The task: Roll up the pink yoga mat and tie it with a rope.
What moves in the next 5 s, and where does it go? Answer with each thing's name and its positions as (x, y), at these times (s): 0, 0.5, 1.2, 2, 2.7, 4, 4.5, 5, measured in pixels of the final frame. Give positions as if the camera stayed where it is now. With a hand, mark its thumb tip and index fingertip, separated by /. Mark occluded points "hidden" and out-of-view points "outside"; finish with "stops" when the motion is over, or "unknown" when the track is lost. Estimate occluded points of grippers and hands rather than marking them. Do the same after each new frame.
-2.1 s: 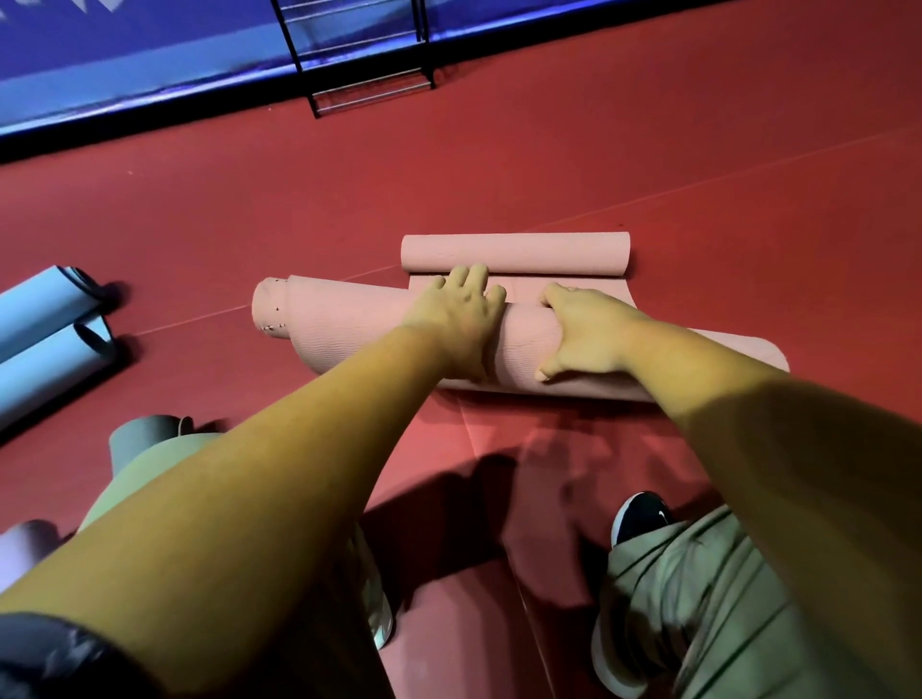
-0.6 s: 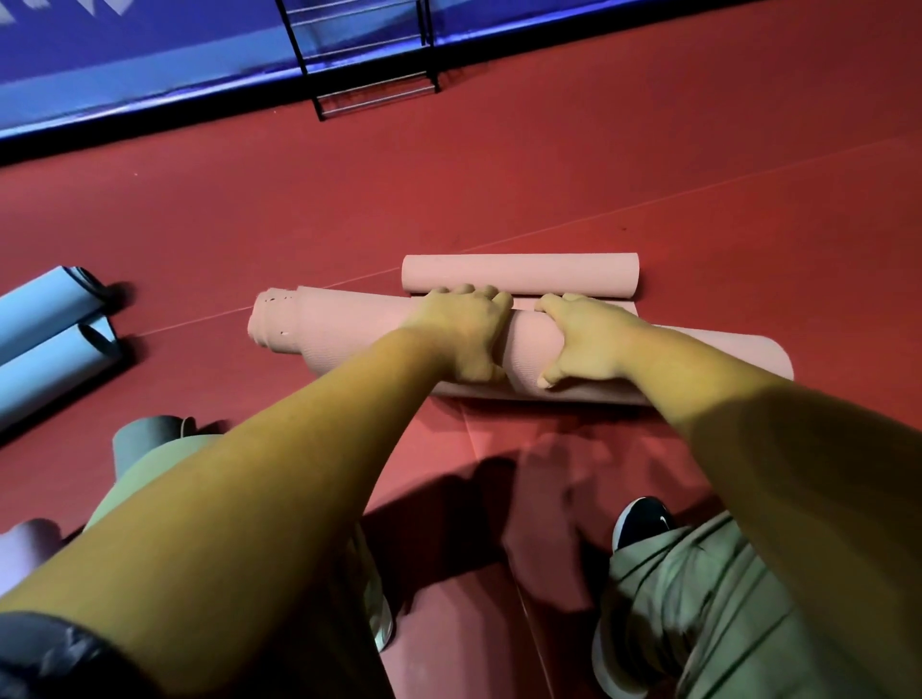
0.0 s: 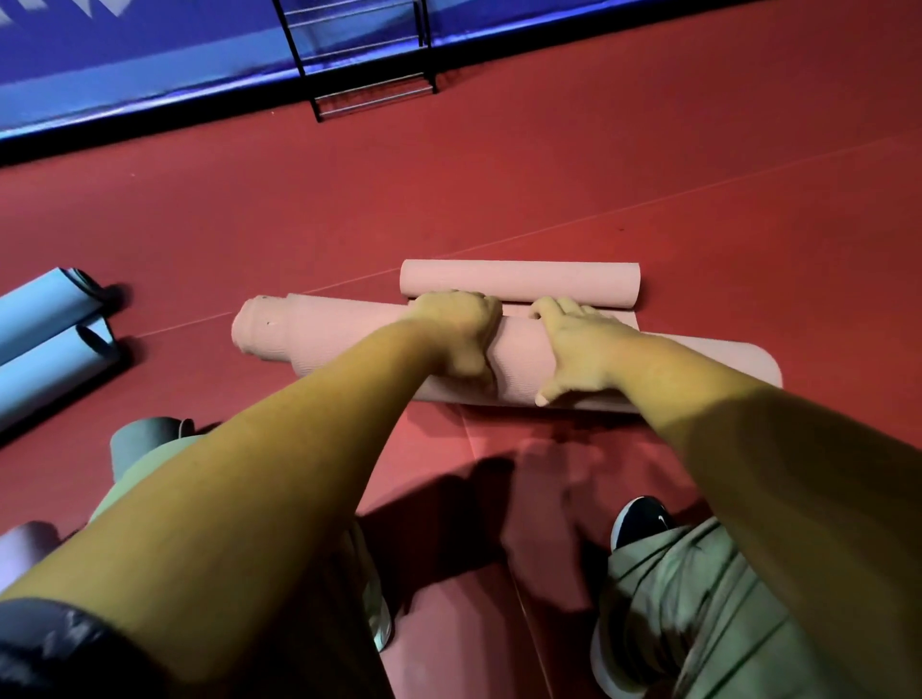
pink yoga mat: (519, 349) (518, 349) (513, 347) (514, 351) (511, 355) (508, 357) (506, 358) (502, 362)
left hand: (494, 394)/(482, 333) (490, 397)/(495, 316) (486, 395)/(487, 309) (489, 402)/(487, 313) (491, 399)/(481, 331) (491, 395)/(474, 329) (486, 401)/(479, 311) (481, 393)/(467, 336)
right hand: (536, 412)/(533, 322) (530, 395)/(527, 326) (521, 389)/(524, 319) (520, 388)/(524, 322) (518, 400)/(521, 320) (518, 402)/(524, 310) (514, 395)/(521, 326) (518, 407)/(515, 317)

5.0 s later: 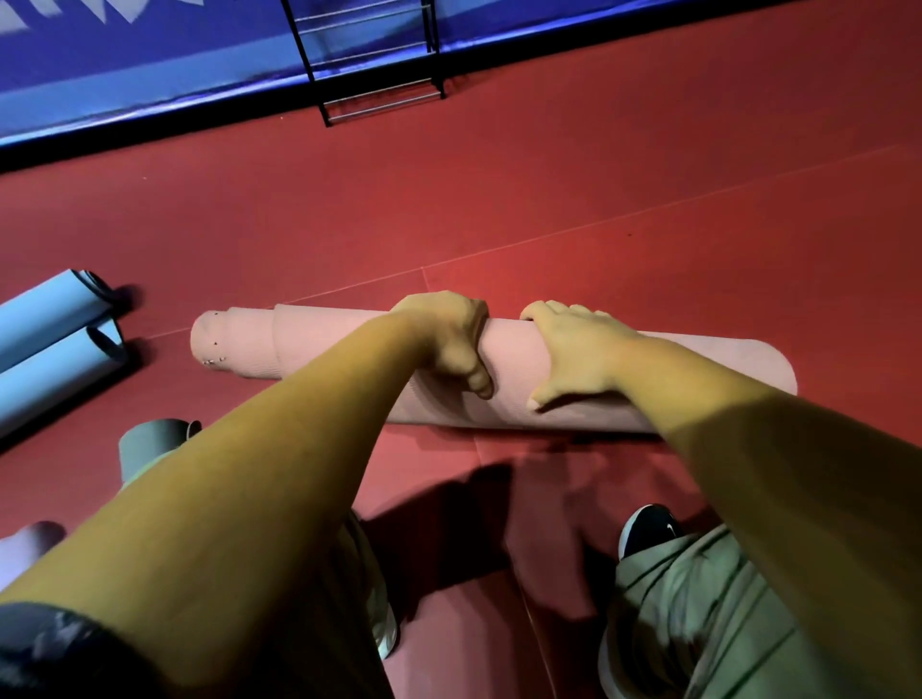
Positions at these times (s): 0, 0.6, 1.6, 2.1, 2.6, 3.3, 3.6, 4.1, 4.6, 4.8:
pink yoga mat: (511, 369) (511, 374) (513, 379) (512, 379) (501, 384) (513, 387) (509, 389) (518, 392) (505, 401) (504, 401)
left hand: (491, 401)/(477, 343) (490, 411)/(486, 328) (495, 410)/(479, 333) (494, 397)/(476, 335) (485, 407)/(470, 337) (491, 422)/(484, 324) (492, 409)/(480, 337) (501, 419)/(491, 328) (483, 415)/(472, 351) (480, 400)/(461, 352)
right hand: (527, 415)/(525, 324) (524, 400)/(523, 333) (522, 407)/(525, 341) (522, 409)/(521, 337) (506, 413)/(512, 326) (526, 412)/(533, 348) (521, 415)/(519, 329) (529, 415)/(534, 346) (516, 426)/(523, 346) (518, 431)/(519, 324)

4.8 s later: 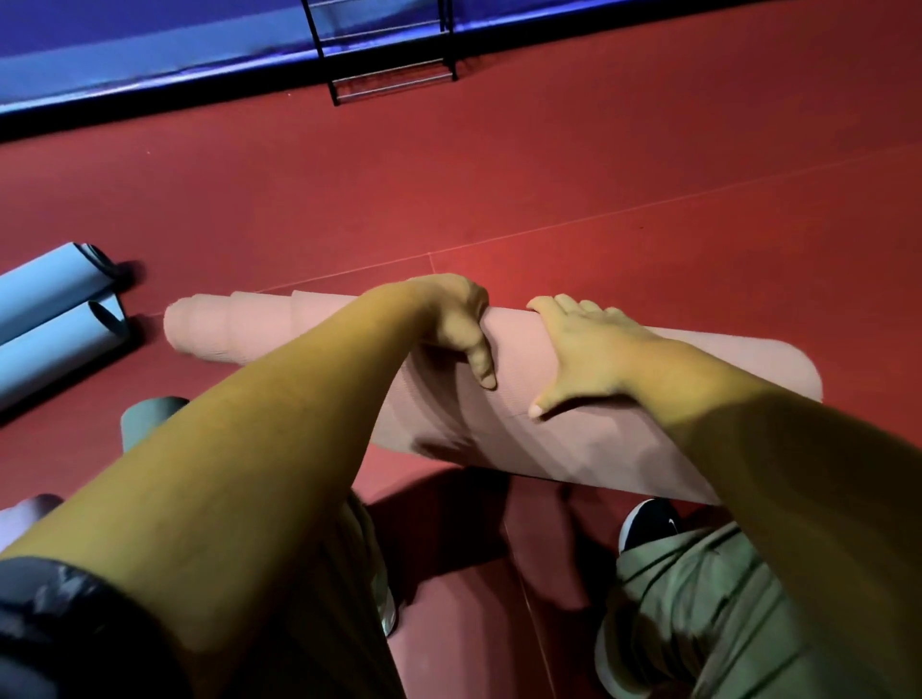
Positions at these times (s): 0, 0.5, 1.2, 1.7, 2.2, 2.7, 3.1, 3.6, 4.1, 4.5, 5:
left hand: (492, 387)/(473, 338) (495, 410)/(491, 308) (475, 362)/(456, 319) (486, 356)/(473, 311) (493, 398)/(481, 291) (501, 384)/(480, 310) (490, 367)/(461, 318) (484, 401)/(473, 320) (480, 381)/(467, 335) (478, 411)/(479, 302) (470, 384)/(459, 336)
right hand: (530, 420)/(533, 311) (532, 399)/(533, 324) (522, 400)/(518, 280) (522, 390)/(524, 318) (520, 380)/(520, 321) (525, 384)/(524, 312) (522, 402)/(527, 317) (528, 398)/(520, 329) (513, 408)/(524, 327) (520, 382)/(532, 333) (510, 419)/(509, 310)

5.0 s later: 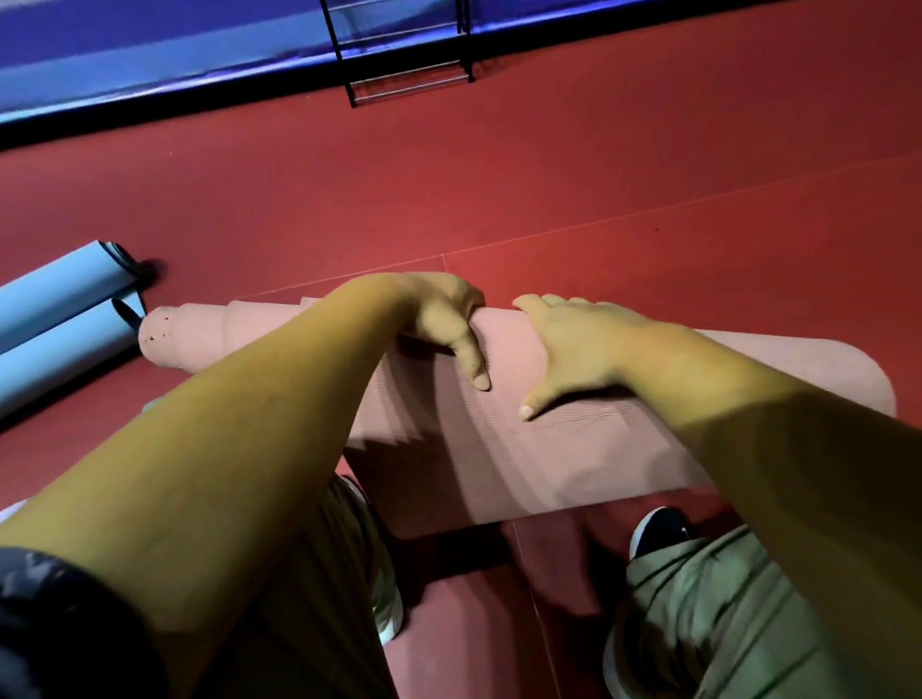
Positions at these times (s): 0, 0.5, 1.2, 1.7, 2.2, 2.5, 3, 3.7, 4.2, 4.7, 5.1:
pink yoga mat: (511, 401) (512, 391) (505, 401) (513, 409) (505, 403) (515, 396) (508, 400) (507, 399) (499, 400) (504, 395) (526, 299)
left hand: (481, 388)/(471, 339) (489, 419)/(489, 316) (481, 386)/(479, 346) (493, 417)/(484, 332) (477, 387)/(477, 346) (496, 400)/(497, 325) (486, 405)/(485, 337) (488, 424)/(490, 330) (473, 395)/(472, 343) (484, 424)/(489, 325) (504, 341)/(479, 265)
right hand: (522, 424)/(522, 314) (527, 396)/(528, 335) (520, 423)/(520, 339) (531, 407)/(527, 354) (521, 421)/(522, 335) (530, 402)/(532, 346) (520, 397)/(522, 345) (521, 399)/(530, 352) (509, 429)/(502, 324) (514, 400)/(530, 349) (514, 323)/(534, 232)

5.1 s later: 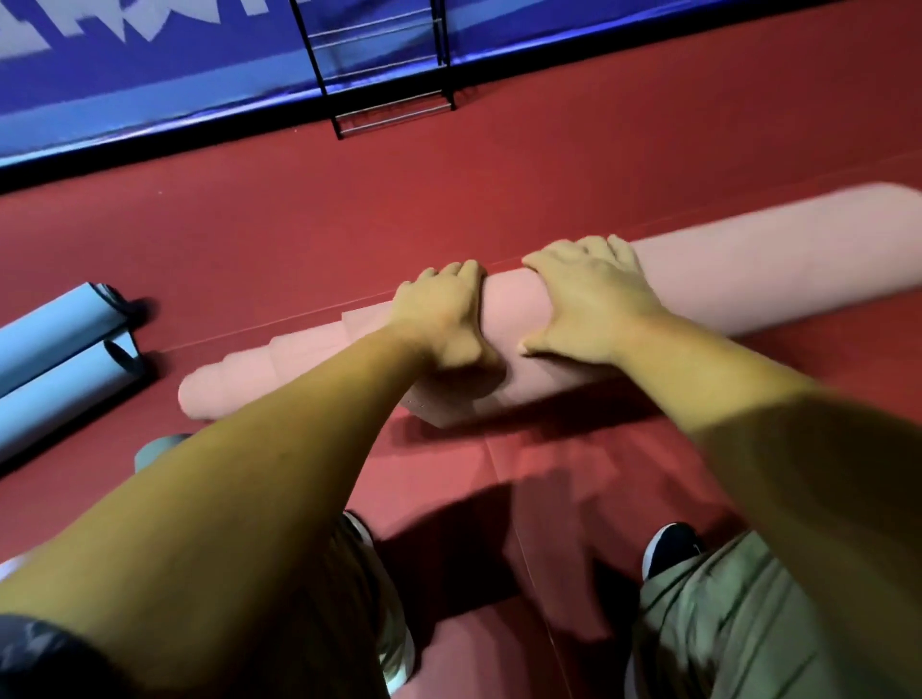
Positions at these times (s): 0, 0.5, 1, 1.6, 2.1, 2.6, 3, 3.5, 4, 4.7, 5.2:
pink yoga mat: (524, 326) (593, 202) (611, 227) (554, 199) (523, 158) (500, 132) (469, 116) (454, 126) (490, 167) (473, 310) (490, 339)
left hand: (505, 369)/(476, 293) (568, 243)/(530, 226) (578, 185)/(601, 222) (522, 199)/(536, 208) (445, 148)/(491, 192) (416, 131)/(460, 170) outside/(421, 6) outside outside/(385, 24) (399, 126)/(450, 153) (411, 189)/(429, 265)
right hand: (514, 350)/(528, 259) (608, 166)/(670, 197) (628, 156)/(640, 173) (577, 176)/(587, 169) (541, 197)/(575, 183) (495, 252)/(540, 208) (468, 260)/(533, 145) outside outside (504, 61)/(480, 156) (501, 160)/(486, 226)

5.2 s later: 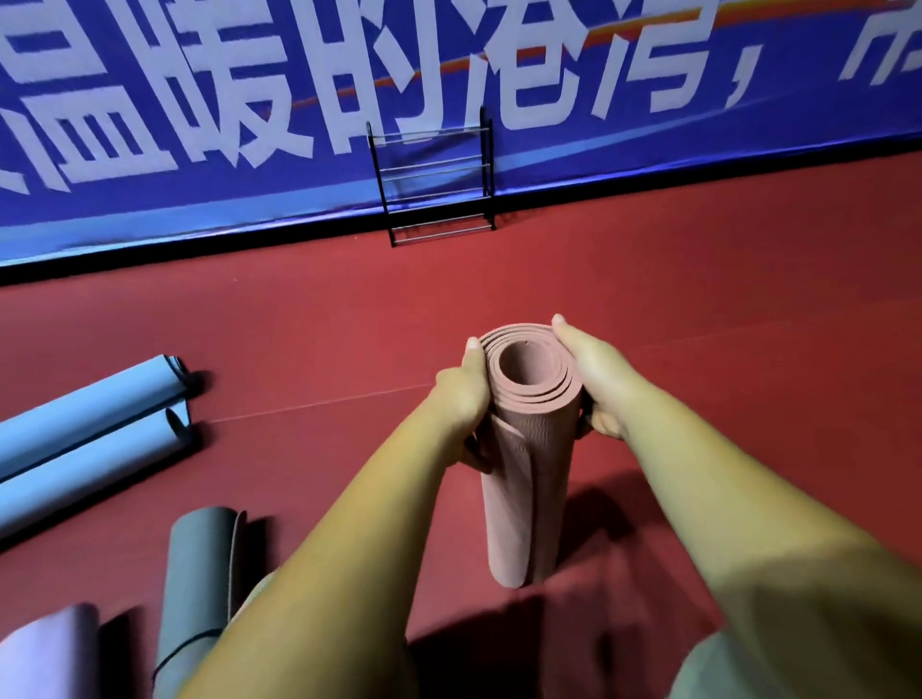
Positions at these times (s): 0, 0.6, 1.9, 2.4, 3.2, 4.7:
pink yoga mat: (527, 458) (534, 449) (503, 443) (503, 450) stops
left hand: (474, 334)/(478, 387) (534, 356)/(501, 354) (473, 348)/(482, 323) (489, 361)/(478, 343) (475, 363)/(498, 342) (497, 366)/(501, 350)
right hand: (545, 317)/(529, 361) (560, 301)/(538, 343) (504, 398)/(534, 364) (535, 363)/(538, 367) (489, 406)/(550, 320) (522, 361)/(522, 345)

